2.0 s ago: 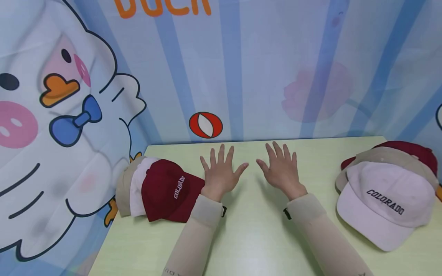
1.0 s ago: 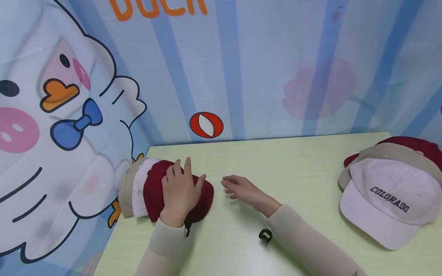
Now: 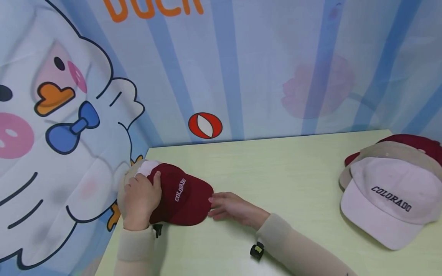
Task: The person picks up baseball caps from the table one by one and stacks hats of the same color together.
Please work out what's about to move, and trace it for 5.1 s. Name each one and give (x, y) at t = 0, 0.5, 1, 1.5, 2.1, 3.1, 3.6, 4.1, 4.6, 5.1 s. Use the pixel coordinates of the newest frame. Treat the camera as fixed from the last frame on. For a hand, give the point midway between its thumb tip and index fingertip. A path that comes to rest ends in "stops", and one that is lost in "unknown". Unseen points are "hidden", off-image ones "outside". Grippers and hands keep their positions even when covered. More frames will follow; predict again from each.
dark red baseball cap: (178, 195) (184, 188) (195, 181) (215, 187) (224, 189) (229, 165) (228, 160) stops
left hand: (155, 176) (169, 162) (189, 152) (216, 157) (228, 155) (223, 138) (218, 137) (214, 139) (215, 140) (213, 143)
right hand: (211, 194) (212, 193) (227, 184) (239, 153) (236, 154) (241, 144) (239, 139) (239, 138) (242, 140) (242, 141)

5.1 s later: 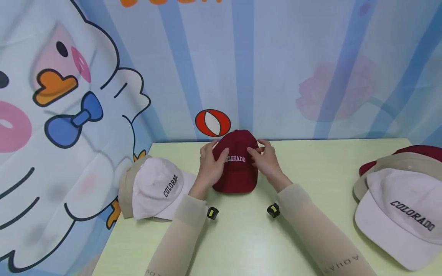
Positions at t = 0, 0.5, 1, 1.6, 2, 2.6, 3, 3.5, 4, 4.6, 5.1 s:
pale pink baseball cap: (161, 189) (161, 189) (161, 189) (170, 190) (169, 191) (171, 190) (173, 186) (192, 190) (220, 198) (238, 208) (253, 204)
left hand: (221, 144) (199, 159) (163, 170) (146, 175) (148, 176) (155, 170) (156, 164) (176, 162) (207, 167) (227, 171) (235, 164)
right hand: (251, 143) (232, 161) (213, 181) (207, 191) (204, 195) (204, 196) (208, 192) (224, 173) (231, 159) (246, 171) (264, 170)

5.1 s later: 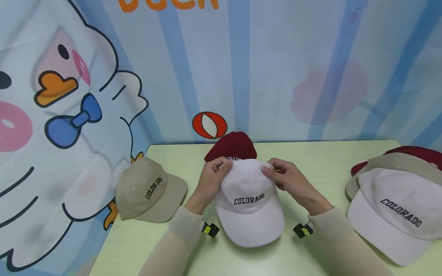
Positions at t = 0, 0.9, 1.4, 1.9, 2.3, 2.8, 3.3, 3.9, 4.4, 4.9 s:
pale pink baseball cap: (249, 202) (270, 196) (280, 183) (287, 168) (287, 163) (284, 162) stops
left hand: (232, 164) (238, 158) (249, 151) (255, 154) (262, 160) (263, 162) (264, 163) (278, 164) (304, 182) (326, 197)
right hand: (259, 169) (282, 161) (294, 154) (300, 144) (298, 139) (296, 140) (298, 139) (303, 148) (332, 159) (375, 172)

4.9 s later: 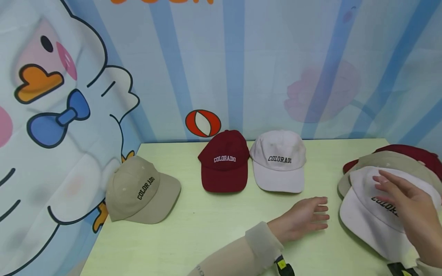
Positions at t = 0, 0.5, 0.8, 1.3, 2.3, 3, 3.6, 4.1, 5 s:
pale pink baseball cap: (380, 211) (380, 211) (380, 211) (388, 209) hidden (341, 186) (313, 187) (298, 180) (285, 166)
left hand: (319, 195) (328, 202) (332, 203) (335, 202) (326, 201) (292, 166) (288, 143) (274, 146) (259, 140)
right hand: (366, 170) (417, 177) (418, 184) (410, 187) unknown

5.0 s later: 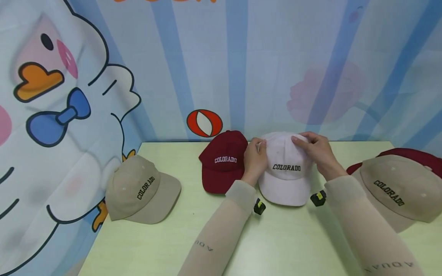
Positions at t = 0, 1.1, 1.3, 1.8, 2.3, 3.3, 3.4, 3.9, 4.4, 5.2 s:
beige baseball cap: (142, 190) (142, 190) (142, 190) (142, 190) (142, 190) (142, 190) (142, 190) (146, 189) (148, 191) (162, 189)
left hand: (261, 141) (267, 149) (267, 150) (263, 149) (231, 151) (129, 171) (125, 173) (119, 176) (121, 173) (143, 159)
right hand: (287, 137) (291, 142) (291, 142) (288, 141) (259, 153) (187, 194) (183, 197) (178, 200) (180, 202) (199, 205)

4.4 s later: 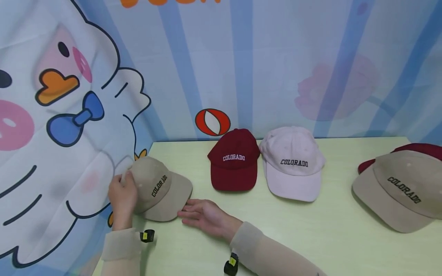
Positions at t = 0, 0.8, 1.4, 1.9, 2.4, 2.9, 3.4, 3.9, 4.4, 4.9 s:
beige baseball cap: (158, 189) (170, 186) (209, 204) (236, 219) (254, 225) (259, 223) (258, 222) (254, 217) stops
left hand: (134, 171) (153, 158) (199, 167) (234, 179) (251, 180) (255, 179) (253, 178) (263, 174) (309, 190) (338, 197)
right hand: (189, 200) (208, 203) (239, 175) (251, 173) (270, 185) (277, 185) (279, 184) (296, 182) (328, 185) (385, 177)

